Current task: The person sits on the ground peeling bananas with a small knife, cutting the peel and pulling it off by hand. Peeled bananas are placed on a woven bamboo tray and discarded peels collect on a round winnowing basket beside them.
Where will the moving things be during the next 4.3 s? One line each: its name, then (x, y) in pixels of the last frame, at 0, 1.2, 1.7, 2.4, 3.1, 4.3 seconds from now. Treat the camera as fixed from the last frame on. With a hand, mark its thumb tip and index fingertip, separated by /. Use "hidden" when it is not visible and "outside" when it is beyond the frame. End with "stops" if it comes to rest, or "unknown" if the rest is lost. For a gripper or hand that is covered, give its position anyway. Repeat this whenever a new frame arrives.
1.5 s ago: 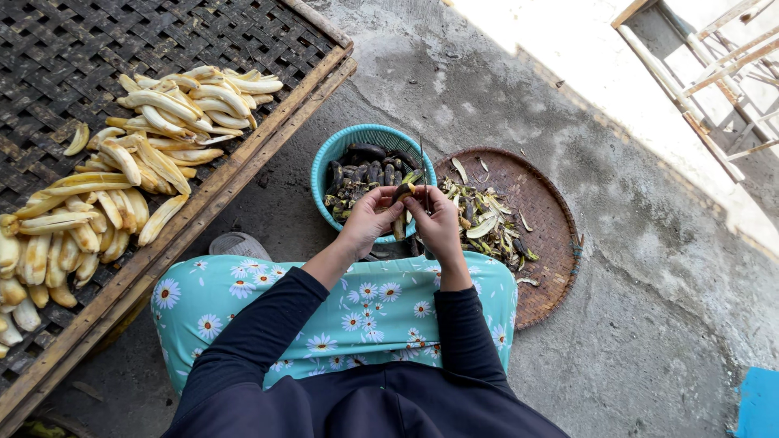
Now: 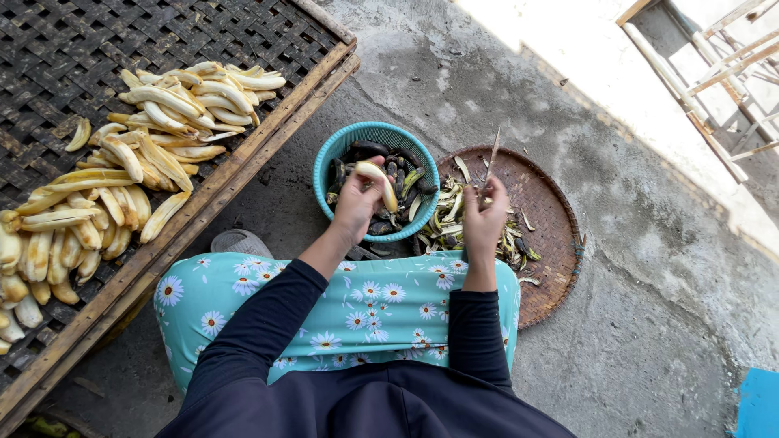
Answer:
small knife: (491, 164) (514, 191) (364, 210) (351, 210) (356, 183) (441, 167)
small banana: (380, 180) (374, 179) (345, 184) (353, 189) (371, 199) hidden
left hand: (382, 180)/(381, 163) (354, 163)/(365, 149) (324, 157)/(338, 155) (335, 158)/(347, 154) (356, 171)/(366, 170) (287, 121)/(228, 98)
right hand: (470, 187)/(485, 176) (493, 186)/(496, 187) (374, 227)/(369, 190) (372, 229)/(365, 196) (381, 216)/(375, 182) (442, 191)/(465, 163)

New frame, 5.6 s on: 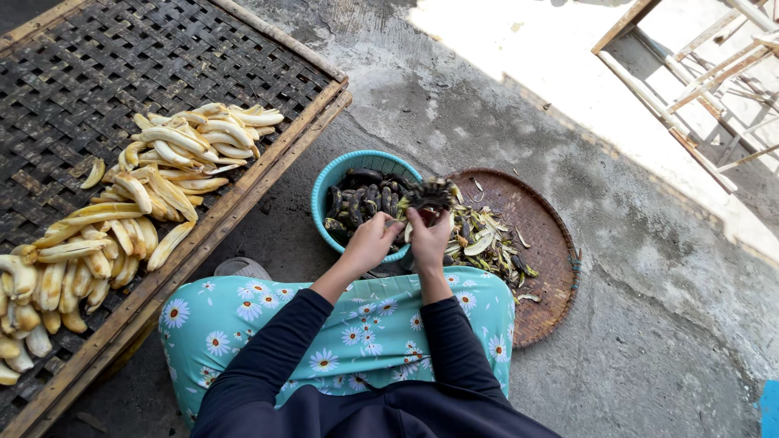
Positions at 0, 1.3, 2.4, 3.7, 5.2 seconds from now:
small knife: hidden (373, 220) (455, 203) (420, 204) (430, 227)
small banana: (394, 227) (383, 218) (390, 223) (388, 222) (355, 205)
dark banana bunch stalk: (432, 195) (549, 222) stops
left hand: (399, 225)/(390, 223) (367, 199)/(378, 207) (390, 214)/(399, 204) (378, 210)/(388, 217) (335, 180)/(354, 167)
right hand: (411, 209)/(424, 205) (384, 240)/(396, 205) (443, 206)/(448, 196) (398, 220)/(399, 219) (439, 211)/(435, 190)

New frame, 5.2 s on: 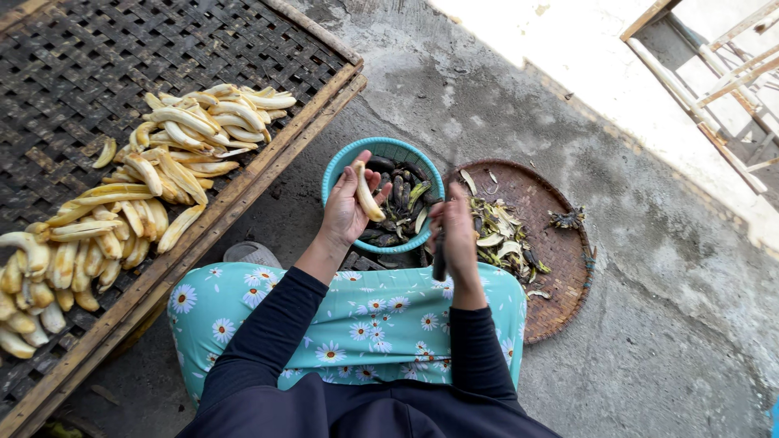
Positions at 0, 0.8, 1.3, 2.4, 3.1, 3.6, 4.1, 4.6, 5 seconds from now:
small knife: (442, 219) (366, 227) hidden (425, 182) (507, 182) (499, 182) (483, 181) (396, 198) (384, 214)
small banana: (366, 193) (357, 195) (368, 206) (349, 202) (112, 102) stops
small yellow banana: hidden hidden hidden hidden hidden hidden (370, 222) (387, 205) (391, 217)
left hand: (347, 167)/(367, 154) (331, 165)/(350, 165) (346, 174)/(366, 178) (361, 178)/(365, 184) (348, 169)/(355, 170) (375, 213)/(376, 211) (396, 209)/(397, 218) (380, 179)/(392, 180) (378, 190)/(392, 197)
right hand: (452, 203)/(449, 182) (379, 242)/(375, 208) (382, 234)/(378, 201) (433, 211)/(441, 180) (499, 208)/(516, 191) (490, 210)/(504, 195) (478, 208)/(490, 193) (409, 223)/(423, 182) (396, 236)/(403, 194)

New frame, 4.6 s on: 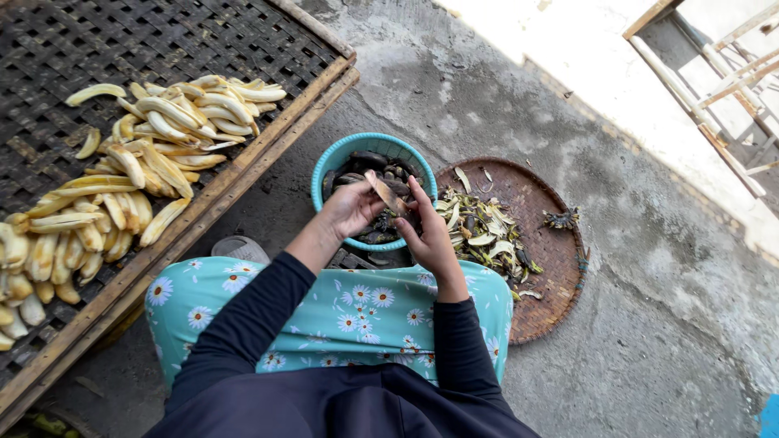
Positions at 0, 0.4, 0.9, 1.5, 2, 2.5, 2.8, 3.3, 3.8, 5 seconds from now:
small knife: (386, 195) (372, 212) (383, 203) (524, 209) (410, 206) (407, 206) (419, 200) (489, 208) (426, 190) (461, 194)
small yellow banana: (379, 202) (382, 214) (387, 216) (388, 189) (351, 173) (353, 176) (374, 193) (384, 182) (411, 208) (390, 206)
left hand: (372, 175)/(384, 176) (369, 187)/(384, 194) (383, 206)/(393, 196) (391, 207)/(393, 181) (370, 194)/(384, 182) (372, 194)/(383, 186) (394, 211)/(382, 185) (380, 189)/(379, 168) (403, 216)/(405, 195) (382, 194)/(391, 185)
right hand: (399, 221)/(413, 180) (384, 233)/(392, 191) (399, 226)/(399, 207) (525, 207)/(518, 204) (421, 226)/(407, 194) (419, 226)/(404, 198) (433, 210)/(415, 202) (492, 201)/(498, 184) (415, 216)/(413, 212) (448, 209)/(442, 207)

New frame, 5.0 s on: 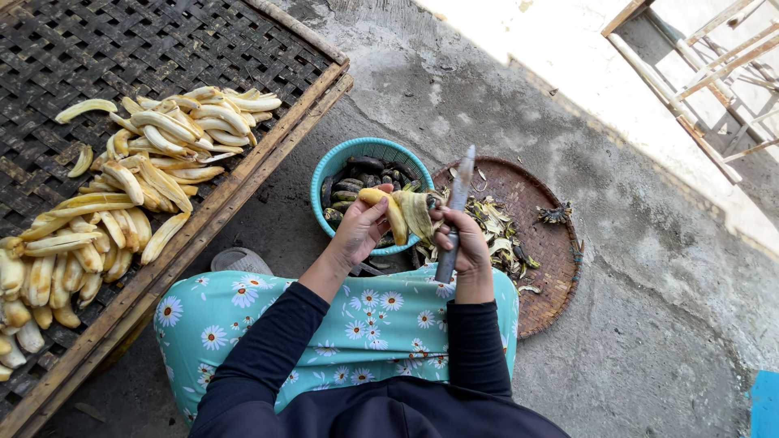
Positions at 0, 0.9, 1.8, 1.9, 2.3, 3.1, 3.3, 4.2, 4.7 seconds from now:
small knife: (459, 195) (446, 192) (422, 198) (414, 195) (383, 225) (341, 230) (341, 229) hidden hidden
small yellow banana: (389, 209) (399, 208) (357, 195) (359, 198) (351, 203) (329, 196) (327, 195) (358, 211) (364, 208)
banana peel: (417, 212) (422, 193) (471, 221) stops
left hand: (382, 198)/(390, 189) (385, 203)/(388, 190) (335, 177)/(351, 163) (340, 179)/(354, 166) (335, 175)/(346, 172) (305, 163)/(322, 161) (302, 163)/(319, 161) (338, 179)/(353, 180) (372, 180)/(377, 175)
right hand: (447, 210)/(441, 208) (425, 202)/(427, 209) (405, 215)/(402, 204) (390, 218)/(390, 206) (369, 236)/(366, 217) (363, 250)/(352, 216) (363, 248)/(351, 216) (375, 231)/(369, 199) (396, 219)/(390, 180)

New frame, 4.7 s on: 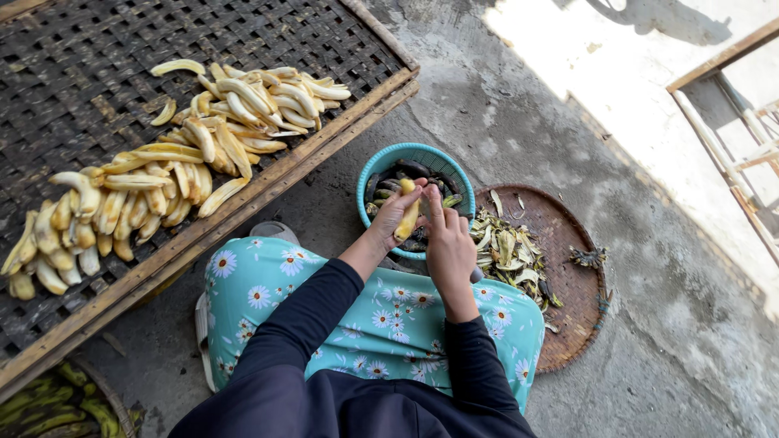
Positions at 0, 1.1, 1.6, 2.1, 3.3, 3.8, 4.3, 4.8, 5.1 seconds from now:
small knife: hidden (508, 202) (513, 209) (494, 205) (473, 245) (493, 251) (421, 231) (498, 243) (550, 233)
small yellow banana: (408, 209) (224, 115) stops
dark unpeeled banana: hidden hidden hidden hidden (435, 236) (428, 212) (434, 209) (438, 221) (440, 195)
left hand: (418, 186)/(423, 181) (350, 130)/(355, 108) (414, 203)/(421, 197) (406, 225)/(400, 222) (432, 218)/(450, 214) (419, 198)/(437, 207) (422, 202)/(438, 208) (430, 211)/(447, 212) (434, 207)/(442, 189)
right hand: (435, 227)/(437, 188) (498, 227)/(524, 209) (501, 233)/(524, 218) (486, 228)/(507, 210) (474, 215)/(476, 202) (496, 237)/(503, 208) (440, 255)/(437, 220) (506, 221)/(508, 198) (548, 239)/(556, 229)

